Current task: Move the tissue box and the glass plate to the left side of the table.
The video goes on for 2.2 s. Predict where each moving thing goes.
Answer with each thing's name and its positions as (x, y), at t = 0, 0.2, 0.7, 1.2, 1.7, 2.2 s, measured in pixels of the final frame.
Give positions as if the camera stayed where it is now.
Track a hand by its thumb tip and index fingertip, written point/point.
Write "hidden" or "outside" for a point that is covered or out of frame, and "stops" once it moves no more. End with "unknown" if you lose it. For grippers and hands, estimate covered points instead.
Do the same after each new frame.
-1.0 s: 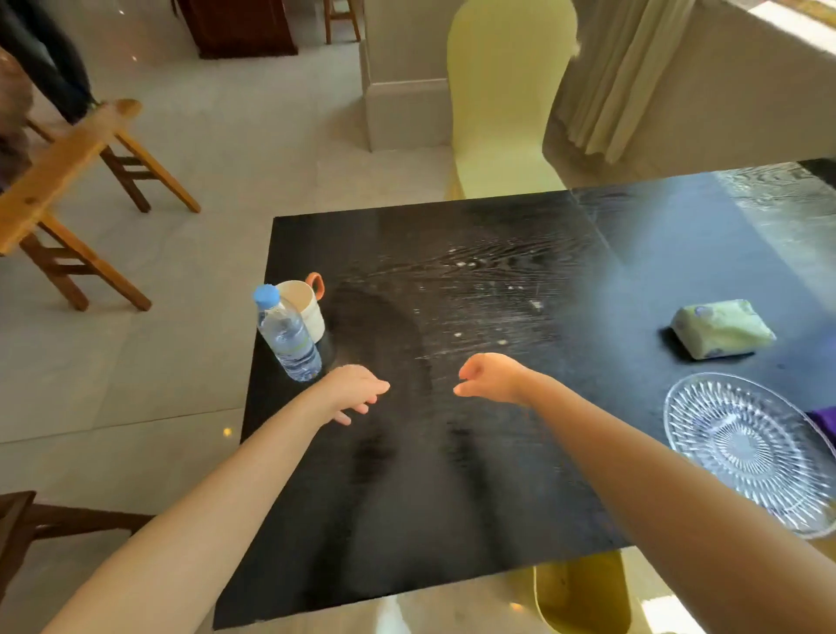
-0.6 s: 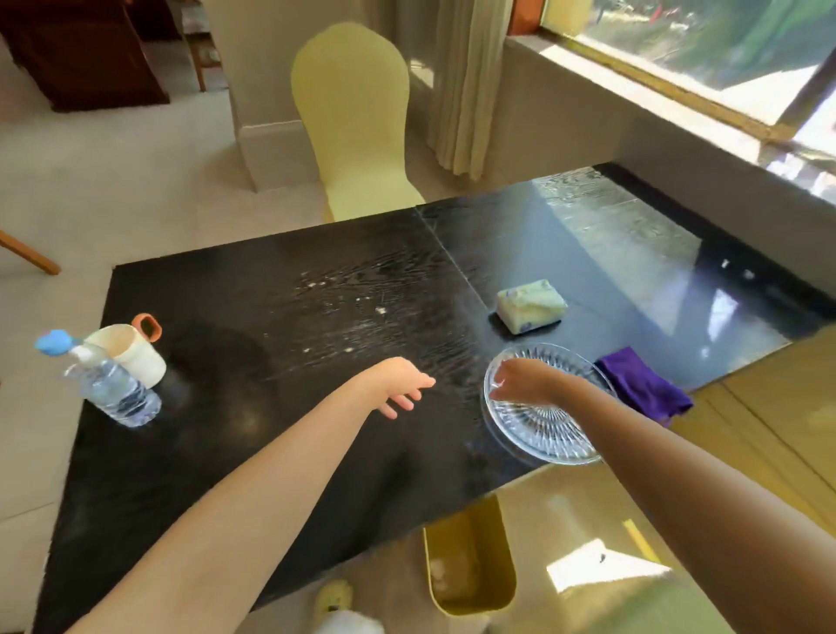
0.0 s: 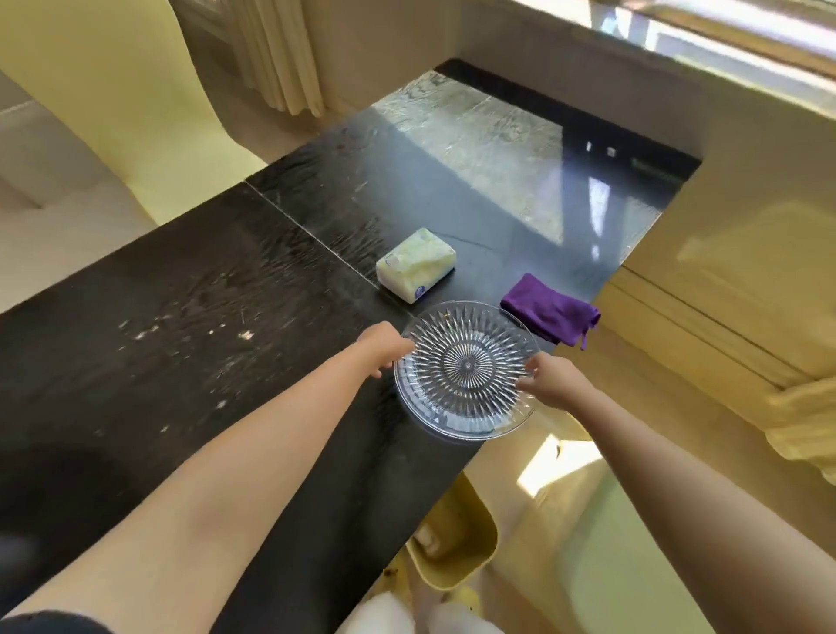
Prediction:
pale green tissue pack: (417, 264) (417, 264) (429, 275) (405, 300) (257, 364) (82, 486)
clear glass plate: (468, 367) (473, 373) (457, 379) (457, 378) (368, 353) (243, 405)
left hand: (415, 347)/(396, 341) (417, 303)/(383, 279) (428, 296)/(402, 260) (389, 306)/(382, 280) (246, 392)/(210, 379) (46, 534)/(3, 541)
right hand: (515, 383)/(527, 371) (525, 386)/(544, 372) (519, 386)/(515, 391) (518, 372)/(513, 373) (418, 358)/(414, 356) (279, 410)/(274, 409)

